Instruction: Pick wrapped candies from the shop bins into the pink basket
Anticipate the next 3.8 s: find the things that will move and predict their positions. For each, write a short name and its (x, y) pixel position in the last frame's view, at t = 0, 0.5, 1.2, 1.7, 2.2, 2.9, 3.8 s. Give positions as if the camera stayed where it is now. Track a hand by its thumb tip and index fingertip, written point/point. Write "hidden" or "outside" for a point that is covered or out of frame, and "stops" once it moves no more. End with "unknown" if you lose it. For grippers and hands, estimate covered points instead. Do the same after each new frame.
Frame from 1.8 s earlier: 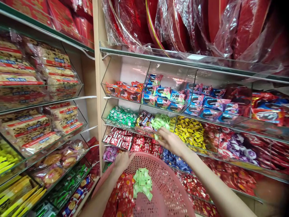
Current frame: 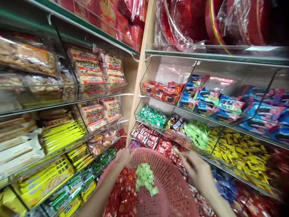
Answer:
pink perforated plastic basket: (147, 189) (135, 194) (136, 191) (138, 189) (141, 184) (146, 180) (140, 178)
light green wrapped candy: (177, 151) (144, 178) (140, 180) hidden hidden hidden hidden
left hand: (135, 149)/(130, 151) (120, 154)/(114, 157) (115, 156)/(107, 163) (116, 156)/(108, 164) (123, 152)/(115, 158) (125, 148)/(118, 154) (118, 150)/(111, 157)
right hand: (182, 158)/(179, 157) (147, 178)/(146, 183) (145, 183)/(143, 186) (146, 184)/(142, 190) (148, 188)/(147, 192) (153, 124)/(153, 127) (154, 117)/(150, 117)

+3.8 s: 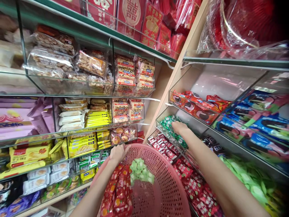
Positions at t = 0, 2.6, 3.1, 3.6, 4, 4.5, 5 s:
pink perforated plastic basket: (142, 184) (139, 183) (140, 183) (139, 190) (141, 196) (142, 198) (142, 199)
handful of dark green candies: hidden (168, 121) (166, 136) (152, 151) (144, 175) (135, 184) (131, 205)
left hand: (131, 146)/(124, 149) (124, 146)/(118, 150) (125, 146)/(119, 149) (126, 147)/(118, 151) stops
right hand: (177, 129)/(172, 128) (165, 121)/(168, 121) (166, 131)/(165, 134) (151, 145)/(149, 148) (138, 169)/(139, 169) (135, 196)/(132, 192) unknown

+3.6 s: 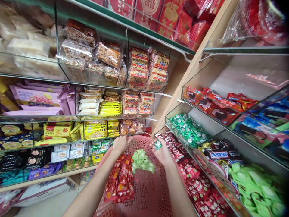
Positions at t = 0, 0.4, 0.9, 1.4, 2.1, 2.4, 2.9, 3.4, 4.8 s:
pink perforated plastic basket: (141, 178) (142, 183) (143, 186) (143, 186) (144, 187) (144, 188) (143, 185) (141, 183) (140, 179)
handful of dark green candies: (158, 145) (147, 165) (138, 171) (133, 188) outside outside (121, 216) outside (116, 210)
right hand: (157, 139)/(155, 141) (142, 159)/(143, 159) (137, 181)/(135, 178) unknown

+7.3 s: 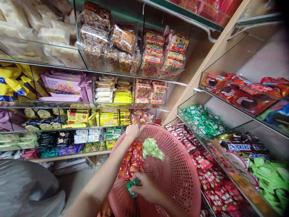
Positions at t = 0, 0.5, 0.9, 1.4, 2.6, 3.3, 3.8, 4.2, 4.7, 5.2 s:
pink perforated plastic basket: (154, 172) (154, 173) (154, 174) (153, 174) (153, 176) (150, 171) (150, 165) (150, 164) (150, 161) (151, 165)
handful of dark green candies: hidden hidden hidden hidden hidden hidden hidden hidden (196, 113) (169, 113)
right hand: (133, 189)/(132, 184) (132, 188)/(132, 185) (130, 194)/(132, 190) (132, 186)/(135, 192) (136, 193)/(134, 191) (149, 157)/(153, 163) (187, 118)/(195, 115) unknown

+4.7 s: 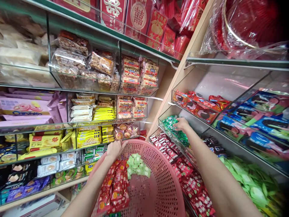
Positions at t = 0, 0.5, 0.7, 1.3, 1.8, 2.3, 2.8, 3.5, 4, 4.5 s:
pink perforated plastic basket: (137, 182) (138, 187) (137, 189) (139, 196) (141, 199) stops
handful of dark green candies: (174, 124) (151, 128) (124, 183) outside outside outside outside outside outside outside
left hand: (126, 141)/(120, 144) (128, 142)/(121, 145) (126, 142)/(119, 145) (129, 142)/(121, 145) (131, 143)/(123, 146) (133, 143)/(125, 146) stops
right hand: (173, 126)/(175, 119) (149, 130)/(148, 128) (125, 177)/(123, 177) (119, 213)/(121, 214) outside outside outside outside outside outside

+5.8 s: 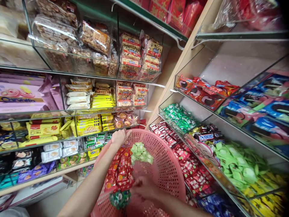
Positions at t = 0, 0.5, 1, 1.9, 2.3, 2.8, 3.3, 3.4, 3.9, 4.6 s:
pink perforated plastic basket: (140, 174) (139, 170) (139, 167) (142, 168) (147, 172) (150, 187) (149, 191) (150, 193) (150, 194) (145, 185)
handful of dark green candies: hidden hidden (177, 119) (175, 111) (135, 152) (128, 184) (120, 193) (120, 194) (119, 197) (120, 196)
left hand: (131, 131)/(124, 133) (128, 130)/(122, 133) (129, 129)/(122, 132) (133, 130)/(126, 132) (142, 130)/(135, 131) (150, 134)/(142, 134) (152, 136)/(144, 135) (153, 137)/(145, 136) (152, 137)/(144, 136) (140, 132)/(133, 133)
right hand: (130, 190)/(133, 189) (174, 116)/(178, 113) (176, 124)/(178, 118) (174, 108)/(175, 108) (136, 149)/(134, 149) (130, 186)/(128, 183) (125, 199)/(121, 201) (126, 196)/(122, 198) (124, 196)/(121, 197) (127, 203)/(125, 195)

